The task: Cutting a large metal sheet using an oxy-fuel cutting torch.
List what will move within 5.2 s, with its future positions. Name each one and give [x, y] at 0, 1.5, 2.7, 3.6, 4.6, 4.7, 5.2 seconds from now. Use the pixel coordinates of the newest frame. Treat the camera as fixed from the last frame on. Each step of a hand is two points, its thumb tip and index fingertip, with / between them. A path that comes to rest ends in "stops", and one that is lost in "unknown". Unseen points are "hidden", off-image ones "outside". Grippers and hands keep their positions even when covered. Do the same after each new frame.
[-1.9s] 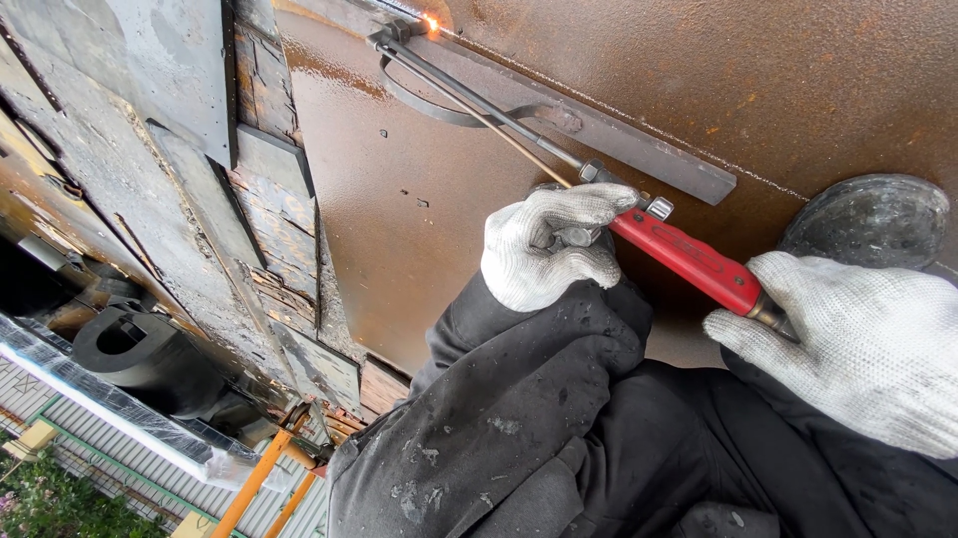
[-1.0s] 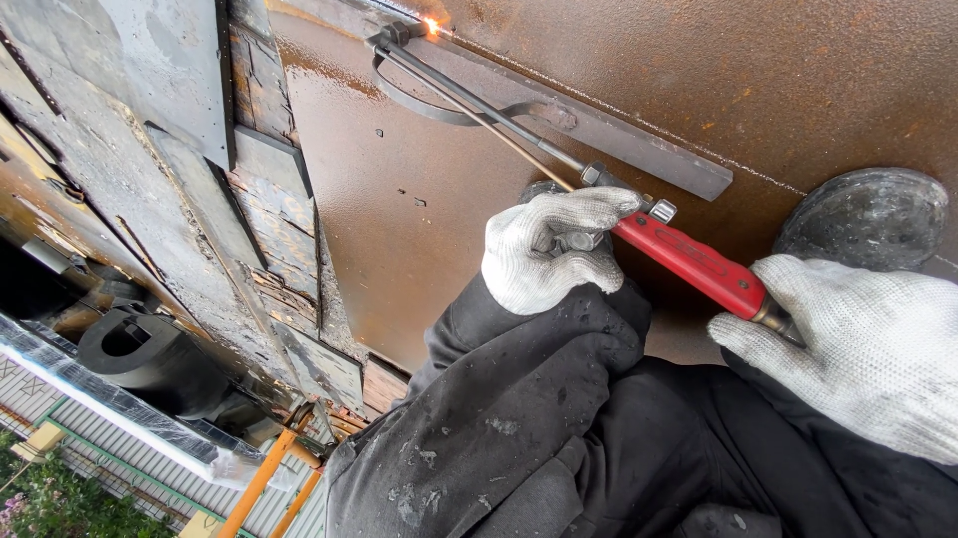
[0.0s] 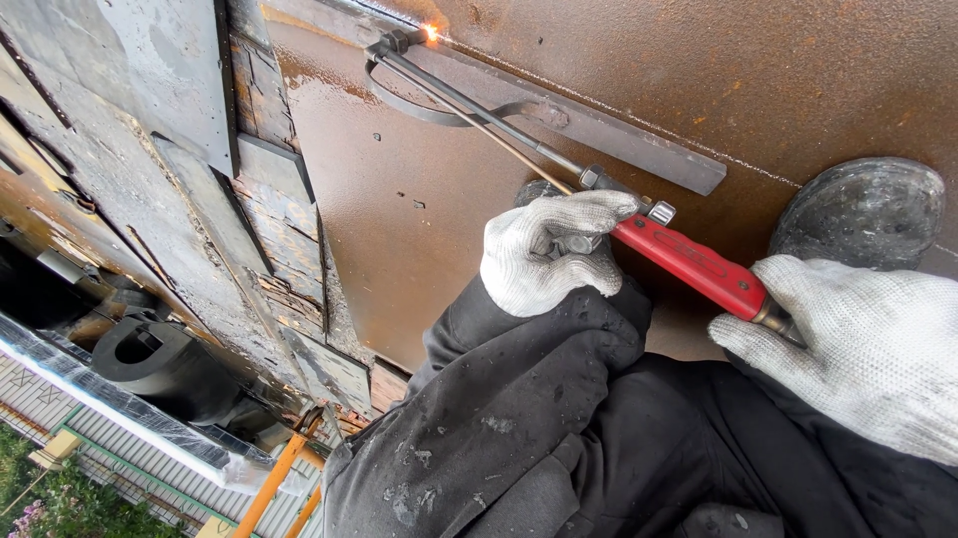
oxy-fuel cutting torch with red handle: [599, 182] [606, 180] [610, 184] [615, 184] stops
left hand: [604, 289]/[601, 221] [617, 291]/[614, 219] [625, 297]/[617, 224] [633, 295]/[624, 222] [630, 301]/[627, 228] [630, 302]/[627, 227] [631, 310]/[630, 233]
right hand: [715, 334]/[766, 318] [723, 333]/[774, 316] [725, 340]/[778, 320] [730, 338]/[782, 316] [730, 339]/[763, 305] stops

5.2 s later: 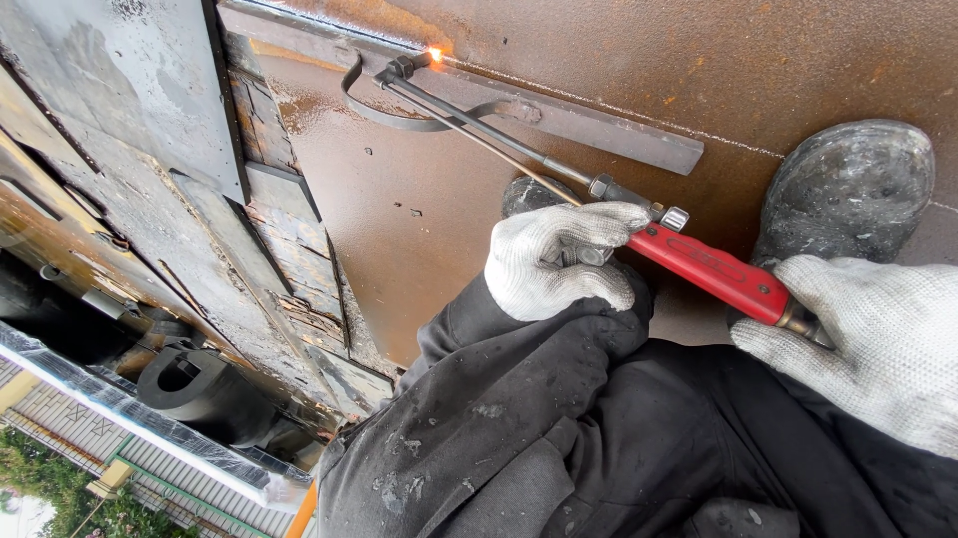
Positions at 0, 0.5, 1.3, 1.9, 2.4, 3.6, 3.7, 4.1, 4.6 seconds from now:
oxy-fuel cutting torch with red handle: [608, 190] [608, 191] [613, 191] [613, 195] [616, 194] [621, 198] stops
left hand: [621, 307]/[614, 232] [622, 311]/[617, 234] [623, 314]/[619, 234] [627, 316]/[620, 241] [626, 322]/[621, 247] [629, 320]/[623, 251] [628, 320]/[622, 251] [627, 326]/[622, 256] [632, 332]/[628, 261]
right hand: [739, 341]/[784, 315] [737, 344]/[774, 307] [738, 346]/[772, 304] [742, 349]/[778, 309] [744, 347]/[781, 310] [748, 355]/[787, 318] [749, 356]/[792, 322] [750, 359]/[798, 325] [754, 367]/[795, 327]

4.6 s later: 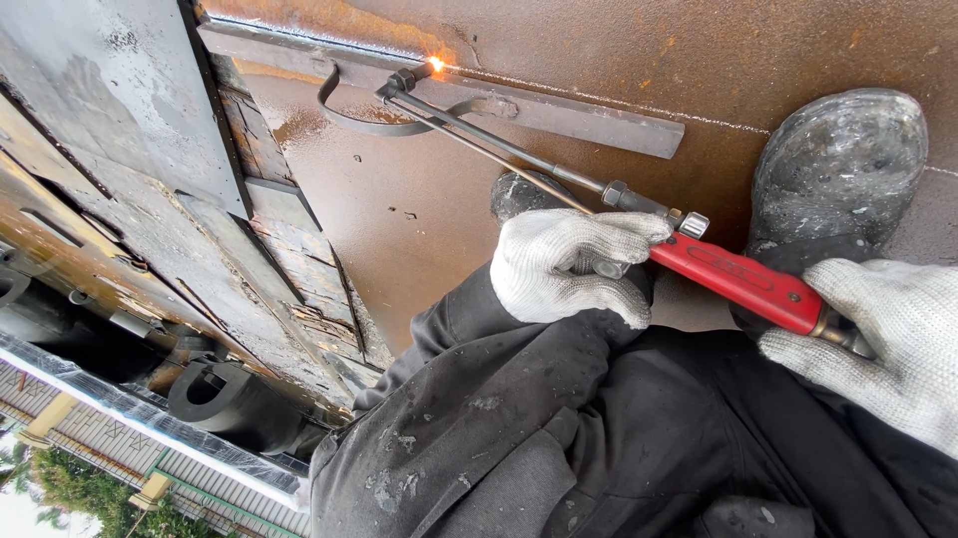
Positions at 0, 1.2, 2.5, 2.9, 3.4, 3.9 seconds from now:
oxy-fuel cutting torch with red handle: [621, 196] [625, 201] [635, 207] stops
left hand: [632, 322]/[626, 250] [630, 332]/[632, 259] [639, 343]/[656, 262] [640, 346]/[655, 267] [645, 348]/[662, 271] [642, 346]/[665, 271]
right hand: [760, 359]/[801, 317] [763, 368]/[802, 324] [770, 378]/[798, 333] stops

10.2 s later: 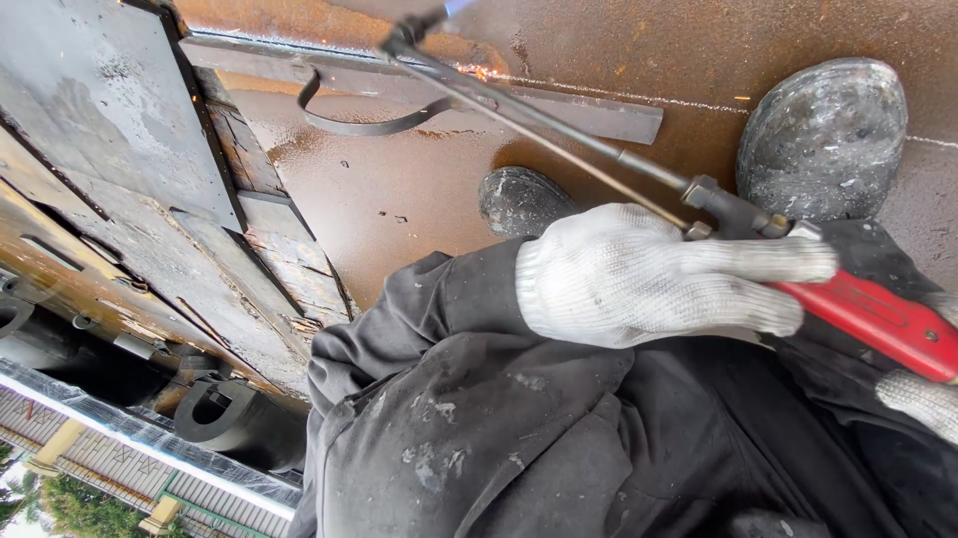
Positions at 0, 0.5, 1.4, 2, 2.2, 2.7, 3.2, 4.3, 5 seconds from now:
oxy-fuel cutting torch with red handle: [709, 197] [682, 157] [649, 42] [647, 54] [653, 50] [650, 46] stops
left hand: [714, 315]/[770, 302] [732, 290]/[758, 224] [714, 79]/[702, 37] [709, 95]/[692, 34] [698, 91]/[691, 32] [691, 84]/[686, 29] [680, 77]/[683, 35] [686, 126]/[669, 48] [687, 118]/[668, 37]

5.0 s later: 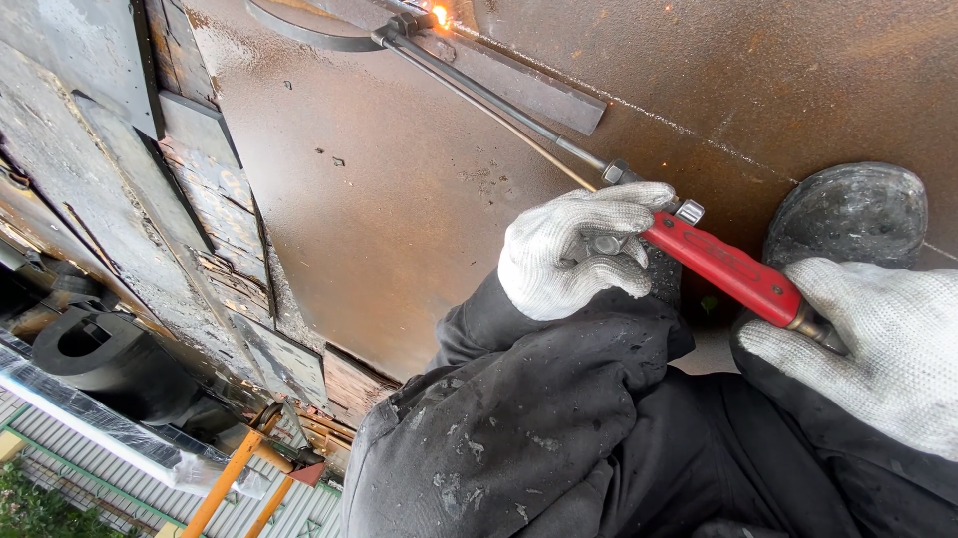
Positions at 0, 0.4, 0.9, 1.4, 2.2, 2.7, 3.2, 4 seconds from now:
oxy-fuel cutting torch with red handle: [621, 176] [625, 180] [629, 180] [634, 180] [638, 183] [639, 184] [645, 183] [647, 188]
left hand: [637, 284]/[640, 218] [640, 290]/[644, 220] [648, 298]/[651, 225] [651, 298]/[657, 225] [653, 309]/[665, 234] [657, 312]/[663, 236] [662, 316]/[673, 239] [657, 322]/[668, 241]
right hand: [742, 343]/[785, 311] [747, 349]/[787, 315] [753, 355]/[789, 318] [754, 356]/[793, 317] [761, 364]/[795, 325] [765, 368]/[798, 325] [854, 364]/[871, 332] [783, 366]/[815, 322]

